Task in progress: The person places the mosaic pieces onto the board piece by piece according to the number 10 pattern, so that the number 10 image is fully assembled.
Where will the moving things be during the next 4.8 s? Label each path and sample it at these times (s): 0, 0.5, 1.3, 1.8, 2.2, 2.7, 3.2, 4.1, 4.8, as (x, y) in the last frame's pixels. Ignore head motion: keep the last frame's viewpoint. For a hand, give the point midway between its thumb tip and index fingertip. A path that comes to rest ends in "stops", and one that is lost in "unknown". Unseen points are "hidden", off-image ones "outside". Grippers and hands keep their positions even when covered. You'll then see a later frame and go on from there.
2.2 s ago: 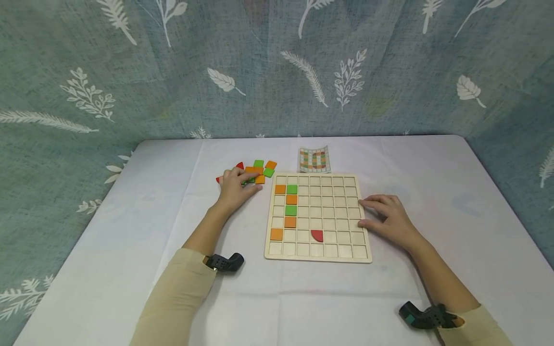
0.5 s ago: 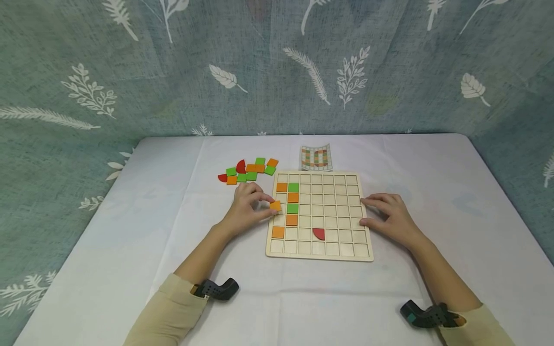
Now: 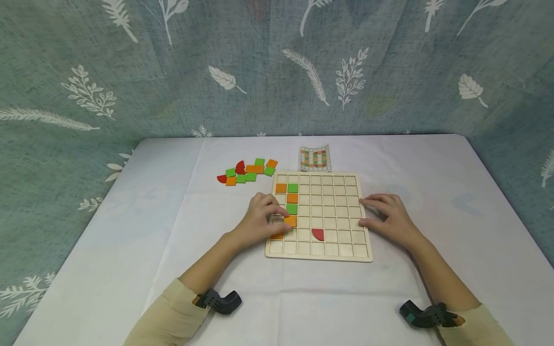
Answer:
orange square tile: (290, 221) (303, 235) stops
green square tile: (241, 179) (241, 179) (241, 179) (241, 179) (241, 179) (241, 179) (245, 182) (255, 202) (282, 223)
left hand: (279, 224) (292, 236) (285, 230) (264, 209) (246, 193) (233, 181) (233, 182) (243, 204) (270, 226)

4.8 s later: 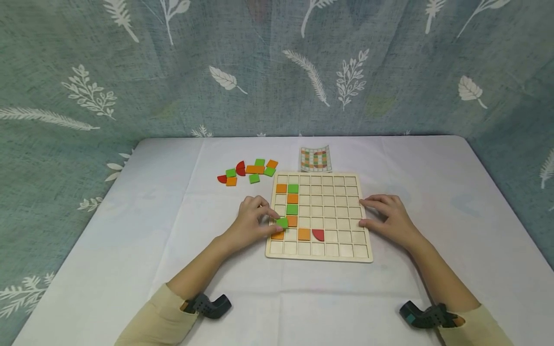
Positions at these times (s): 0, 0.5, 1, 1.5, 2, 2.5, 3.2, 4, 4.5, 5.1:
green square tile: (282, 223) (291, 233) stops
green square tile: (254, 179) (254, 179) (254, 179) (254, 179) (254, 179) (256, 179) (264, 187) (297, 200) (316, 212) (317, 222)
left hand: (270, 226) (279, 235) (278, 231) (262, 208) (245, 186) (242, 180) (251, 190) (283, 202) (301, 215) (303, 222)

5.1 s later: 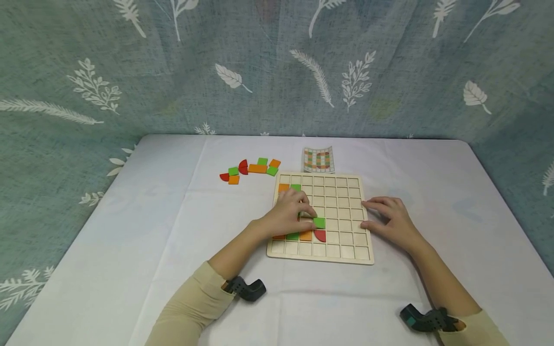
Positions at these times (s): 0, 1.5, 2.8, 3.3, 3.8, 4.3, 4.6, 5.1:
orange square tile: (234, 180) (234, 180) (237, 183) (247, 194) (260, 202) (273, 206) (280, 207) (303, 218)
left hand: (305, 223) (259, 198) (224, 184) (234, 195) (247, 203) (259, 207) (268, 209) (290, 220)

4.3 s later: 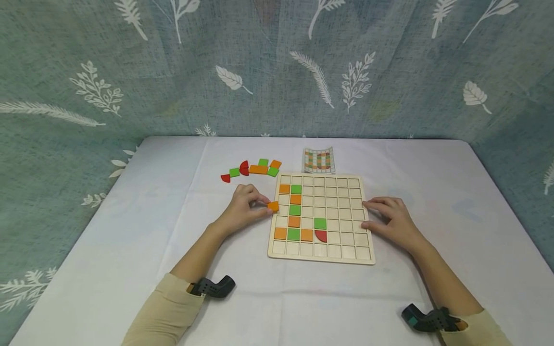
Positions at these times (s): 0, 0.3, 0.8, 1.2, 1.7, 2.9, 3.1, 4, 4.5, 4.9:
orange square tile: (274, 207) (281, 208) (303, 218) (320, 228) (333, 237) stops
left hand: (260, 208) (268, 210) (291, 220) (307, 229) (319, 237) (301, 217) (292, 213) (241, 185) (220, 178) (220, 179)

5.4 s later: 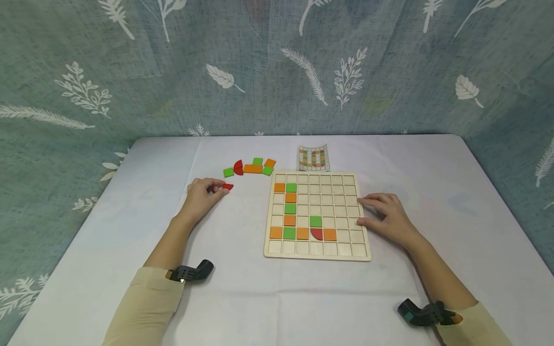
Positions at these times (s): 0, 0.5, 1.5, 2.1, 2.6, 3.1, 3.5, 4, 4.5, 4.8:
red quarter-circle tile: (228, 186) (238, 194) (272, 202) (305, 217) (333, 227) (339, 234) stops
left hand: (216, 187) (227, 197) (259, 207) (291, 221) (321, 232) (328, 237) (331, 237) (329, 235) (308, 214) (290, 202)

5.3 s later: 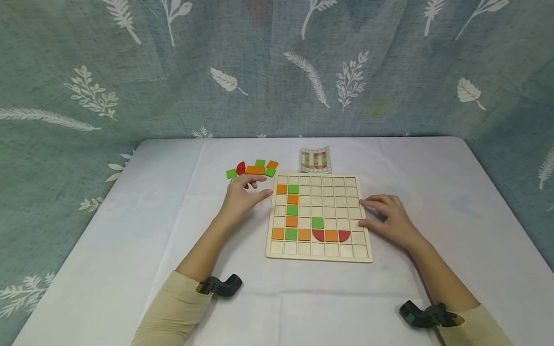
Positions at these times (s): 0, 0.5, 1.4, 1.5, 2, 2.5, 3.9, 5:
green square tile: (231, 174) (231, 174) (230, 178) (229, 179) (239, 181) (259, 181) (329, 207) (344, 222)
left hand: (259, 185) (230, 175) (225, 177) (224, 178) (233, 182) (253, 182) (324, 208) (338, 222)

